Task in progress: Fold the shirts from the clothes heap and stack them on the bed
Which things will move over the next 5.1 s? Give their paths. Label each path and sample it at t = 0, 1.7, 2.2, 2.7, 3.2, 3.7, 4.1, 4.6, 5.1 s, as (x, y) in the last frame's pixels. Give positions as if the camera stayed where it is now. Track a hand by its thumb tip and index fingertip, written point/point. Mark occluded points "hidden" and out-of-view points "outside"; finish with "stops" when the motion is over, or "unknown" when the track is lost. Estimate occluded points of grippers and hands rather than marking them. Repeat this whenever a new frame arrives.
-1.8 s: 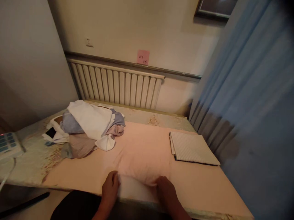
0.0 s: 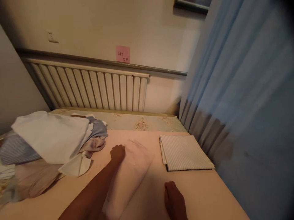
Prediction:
pink shirt: (129, 177) (131, 203) (126, 208) (127, 212) (161, 166) (186, 145) (184, 150) (185, 151) (184, 153)
left hand: (124, 147)/(122, 149) (96, 198)/(94, 195) (98, 200)/(99, 204) unknown

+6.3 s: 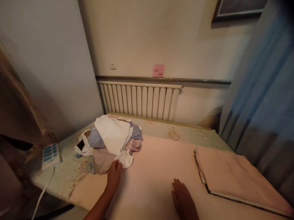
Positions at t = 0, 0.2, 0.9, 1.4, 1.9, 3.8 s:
white shirt: (113, 133) (113, 133) (115, 130) (147, 135) (162, 163) hidden
right hand: (173, 193)/(171, 185) (173, 191)/(172, 184) (175, 191)/(172, 183) (176, 190)/(172, 182) (176, 188)/(170, 176) (177, 189)/(172, 176)

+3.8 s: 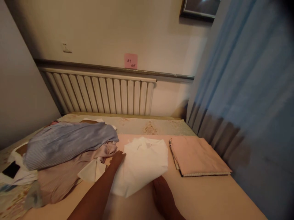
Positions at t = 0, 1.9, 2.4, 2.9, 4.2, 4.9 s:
white shirt: hidden (144, 177) (141, 168) (143, 183) (138, 211) (137, 214)
right hand: (156, 186)/(150, 174) (168, 166)/(168, 170) (158, 146)/(157, 146) (160, 171)/(163, 175) outside outside

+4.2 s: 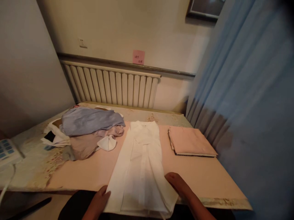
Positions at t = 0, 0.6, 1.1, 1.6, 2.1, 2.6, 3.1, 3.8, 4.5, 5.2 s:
white shirt: (141, 168) (139, 168) (140, 167) (145, 168) (146, 164) stops
left hand: (112, 191)/(112, 190) (113, 189)/(114, 190) (113, 191)/(114, 191) (116, 198)/(118, 197) (134, 169)/(133, 159) stops
right hand: (166, 177)/(170, 183) (161, 188)/(158, 185) (159, 183)/(160, 187) (176, 181)/(175, 183) (158, 175)/(156, 164) (158, 176)/(155, 165) unknown

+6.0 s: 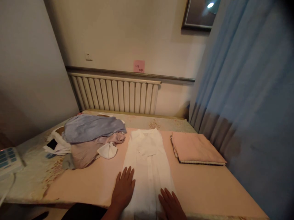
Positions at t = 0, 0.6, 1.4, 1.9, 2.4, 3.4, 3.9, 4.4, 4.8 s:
white shirt: (147, 171) (147, 171) (147, 171) (147, 171) (147, 176) (149, 186) (147, 166) (148, 167) (148, 172)
left hand: (133, 180)/(134, 170) (133, 180)/(134, 170) (133, 180)/(134, 170) (130, 196)/(133, 184) (117, 210)/(110, 209) (119, 213)/(124, 212) (124, 173)/(123, 174) (121, 186)/(121, 183) (119, 197)/(121, 188)
right hand: (161, 211)/(158, 195) (155, 214)/(154, 192) (153, 207)/(149, 190) outside/(168, 219) outside outside/(184, 219) (176, 173)/(176, 172) (180, 185)/(177, 180) (179, 189)/(176, 182)

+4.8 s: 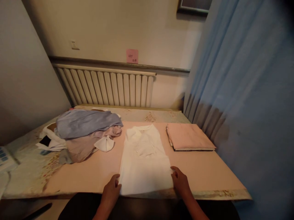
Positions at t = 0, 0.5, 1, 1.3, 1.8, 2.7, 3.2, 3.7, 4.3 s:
white shirt: (145, 161) (144, 159) (144, 159) (144, 159) (144, 159) (143, 153) (139, 152) stops
left hand: (118, 185)/(120, 177) (136, 175)/(138, 164) (137, 174)/(138, 163) (134, 164)/(133, 156) (130, 158)/(131, 150) stops
right hand: (173, 173)/(170, 168) (158, 171)/(156, 162) (155, 175)/(153, 164) (155, 175)/(152, 164) (155, 166)/(153, 160) (124, 131)/(126, 132) (122, 133)/(123, 131) (125, 137)/(125, 132) (149, 133)/(149, 130)

